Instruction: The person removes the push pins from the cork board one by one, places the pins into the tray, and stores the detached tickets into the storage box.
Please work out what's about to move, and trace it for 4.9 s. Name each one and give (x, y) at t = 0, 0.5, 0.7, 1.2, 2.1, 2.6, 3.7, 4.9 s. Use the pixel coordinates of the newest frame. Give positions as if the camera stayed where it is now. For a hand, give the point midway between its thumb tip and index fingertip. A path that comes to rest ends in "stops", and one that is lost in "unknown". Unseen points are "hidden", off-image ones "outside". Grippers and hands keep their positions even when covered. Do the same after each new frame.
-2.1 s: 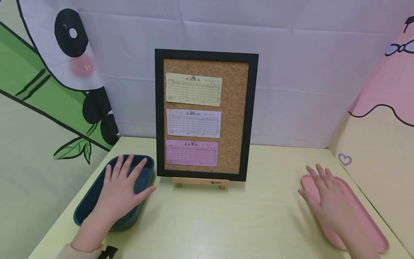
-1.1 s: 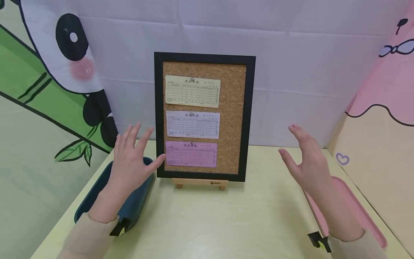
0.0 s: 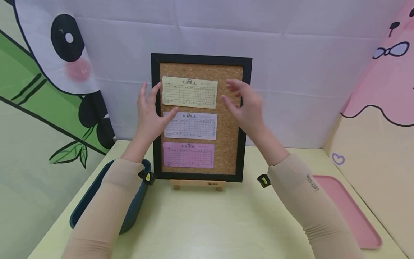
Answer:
left hand: (164, 97) (163, 82) (164, 79) (165, 81) (165, 81) (165, 83) (164, 88) (164, 88)
right hand: (219, 89) (197, 83) (194, 81) (192, 81) (186, 78) stops

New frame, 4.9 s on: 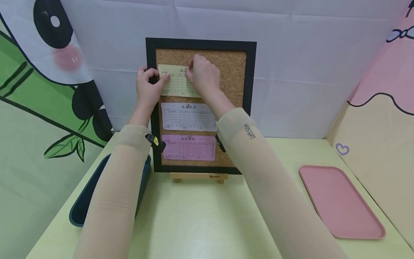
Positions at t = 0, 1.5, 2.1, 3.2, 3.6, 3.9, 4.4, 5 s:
small clear push pin: (188, 68) (188, 68) (188, 67) (189, 67) (193, 64) (193, 64) (200, 64) (231, 58)
right hand: (184, 68) (183, 67) (184, 67) (185, 67) (189, 65) (189, 65) (197, 65) (230, 59)

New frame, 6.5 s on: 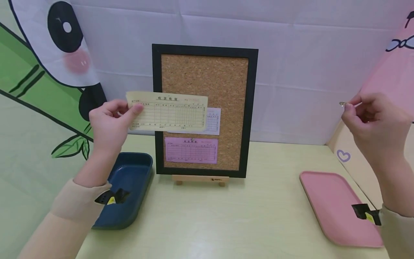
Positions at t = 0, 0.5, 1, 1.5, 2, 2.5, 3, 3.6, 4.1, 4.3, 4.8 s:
yellow paper ticket: (168, 112) (143, 129) (118, 141) (106, 150) (102, 159) (107, 174) (115, 186) (118, 191) stops
small clear push pin: (342, 104) (360, 129) (361, 146) (350, 164) (344, 180) (332, 191) (328, 197) (328, 201) stops
left hand: (134, 107) (111, 123) (84, 133) (73, 141) (75, 146) (94, 158) (110, 167) (119, 172) (124, 172) (125, 169) (127, 151)
right hand: (343, 105) (358, 133) (358, 150) (348, 167) (342, 184) (330, 193) (324, 197) (322, 199) (323, 199) (323, 195) (326, 183)

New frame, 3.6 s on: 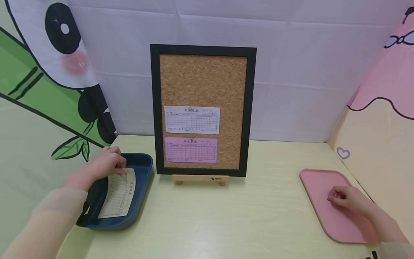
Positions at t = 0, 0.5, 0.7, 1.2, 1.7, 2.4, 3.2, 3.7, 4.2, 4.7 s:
left hand: (119, 173) (124, 173) (125, 170) (127, 152) (125, 143) (136, 134) (157, 132) (162, 127) (164, 121) (164, 115)
right hand: (322, 197) (323, 196) (323, 193) (326, 181) (328, 169) (313, 157) (270, 144) (241, 136) (218, 123) (199, 116)

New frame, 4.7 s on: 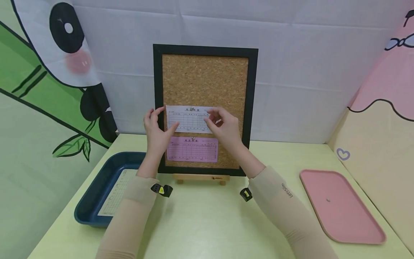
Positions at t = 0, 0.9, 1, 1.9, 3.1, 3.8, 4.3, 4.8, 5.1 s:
white paper ticket: (193, 119) (192, 120) (192, 120) (192, 121) (191, 121) (191, 120) (192, 122) (187, 124) (185, 126)
small clear push pin: (193, 108) (193, 108) (193, 108) (192, 108) (191, 108) (193, 109) (204, 106) (230, 103) (253, 103)
left hand: (166, 115) (169, 119) (169, 119) (169, 119) (169, 119) (169, 119) (167, 122) (162, 124) (160, 126)
right hand: (201, 116) (189, 110) (188, 109) (187, 109) (187, 110) (189, 109) (201, 106) (227, 103) (249, 105)

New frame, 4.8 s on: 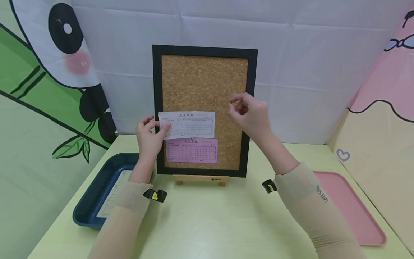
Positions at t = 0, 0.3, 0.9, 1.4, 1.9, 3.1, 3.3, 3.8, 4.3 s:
white paper ticket: (187, 125) (185, 126) (183, 130) (171, 139) (147, 146) (108, 170) (105, 176) (113, 186) (122, 191)
small clear push pin: (230, 104) (252, 104) (307, 118) (348, 136) (360, 158) (349, 184) (349, 187) (339, 195) (333, 202)
left hand: (161, 125) (160, 126) (156, 128) (143, 135) (117, 141) (85, 157) (88, 163) (103, 170) (115, 174)
right hand: (227, 104) (249, 106) (303, 120) (342, 139) (353, 160) (342, 186) (342, 190) (333, 196) (326, 202)

